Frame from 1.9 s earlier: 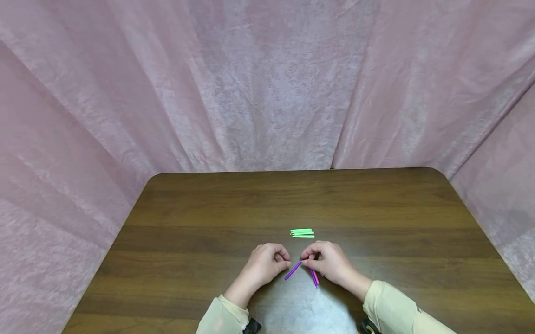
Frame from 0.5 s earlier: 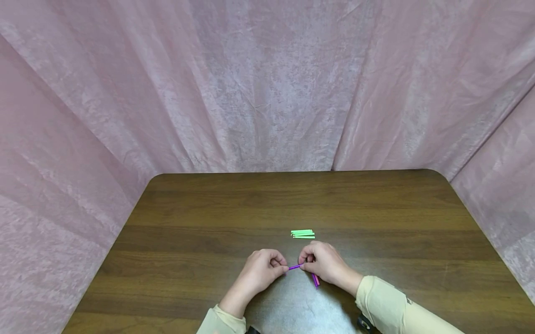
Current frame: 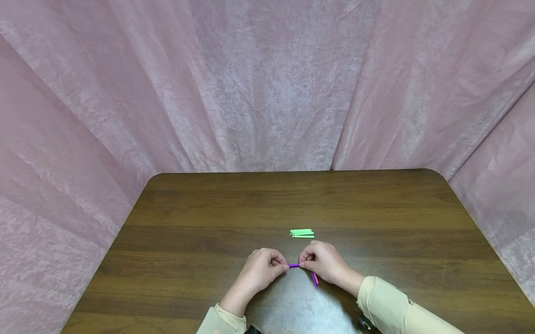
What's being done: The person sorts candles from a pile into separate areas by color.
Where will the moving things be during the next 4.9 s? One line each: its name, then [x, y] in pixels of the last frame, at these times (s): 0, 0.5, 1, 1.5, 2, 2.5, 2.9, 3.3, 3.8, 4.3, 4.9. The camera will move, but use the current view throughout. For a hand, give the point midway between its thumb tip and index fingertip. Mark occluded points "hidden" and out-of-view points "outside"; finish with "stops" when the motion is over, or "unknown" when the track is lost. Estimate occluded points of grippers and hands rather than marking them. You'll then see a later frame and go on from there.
purple candle: [293, 265] [297, 262] [305, 259] [321, 255] [330, 251] [333, 249] stops
left hand: [285, 267] [286, 266] [289, 266] [295, 267] [302, 264] [305, 264] [306, 263] [306, 264] [306, 267] [303, 272] [302, 273]
right hand: [298, 264] [303, 261] [314, 258] [328, 255] [338, 251] [341, 248] stops

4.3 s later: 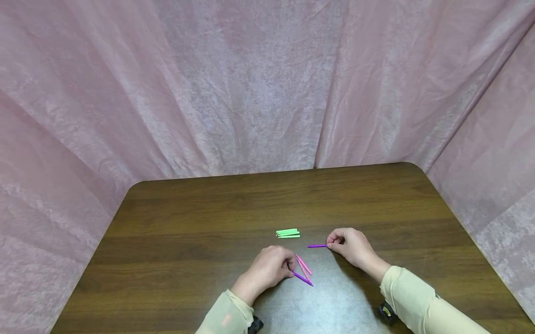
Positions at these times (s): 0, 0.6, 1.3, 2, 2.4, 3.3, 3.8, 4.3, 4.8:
purple candle: [303, 279] [303, 280] [306, 267] [315, 253] [319, 248] stops
left hand: [289, 272] [288, 274] [292, 265] [303, 251] [307, 248] [307, 248] [305, 248] [302, 249] [297, 257]
right hand: [326, 245] [326, 242] [327, 250] [325, 265] [325, 268] [324, 269] [324, 269] [322, 268] [313, 265]

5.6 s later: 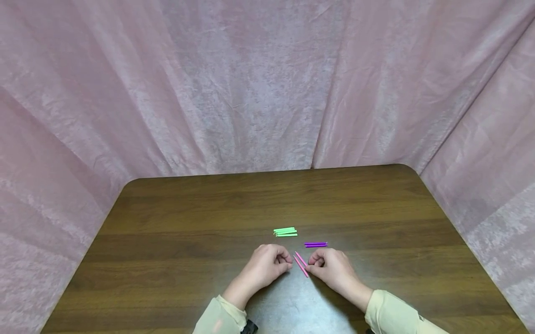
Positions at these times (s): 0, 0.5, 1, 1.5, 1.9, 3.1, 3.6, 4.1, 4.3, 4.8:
pink candle: [303, 261] [302, 261] [300, 262] [299, 259] [298, 259] [293, 254] [283, 250] [272, 247] [267, 247] [260, 245]
pink candle: [301, 266] [301, 266] [301, 266] [292, 276] stops
left hand: [288, 263] [286, 266] [285, 267] [284, 268] stops
right hand: [306, 266] [306, 268] [307, 268] [305, 265] [304, 263] [299, 254] [290, 249] [278, 246] [274, 244] [265, 243]

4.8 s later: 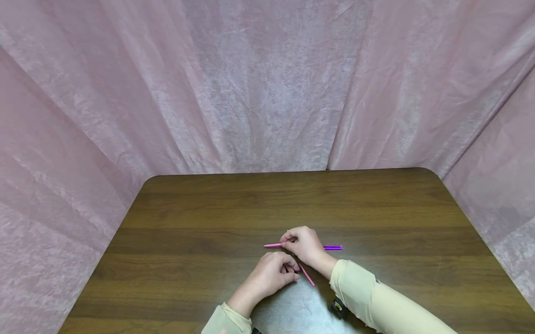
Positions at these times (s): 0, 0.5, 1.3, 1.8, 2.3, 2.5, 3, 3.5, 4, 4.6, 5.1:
right hand: [279, 243] [276, 244] [283, 245] [291, 247] [305, 253] [309, 255] [318, 260] [324, 261] stops

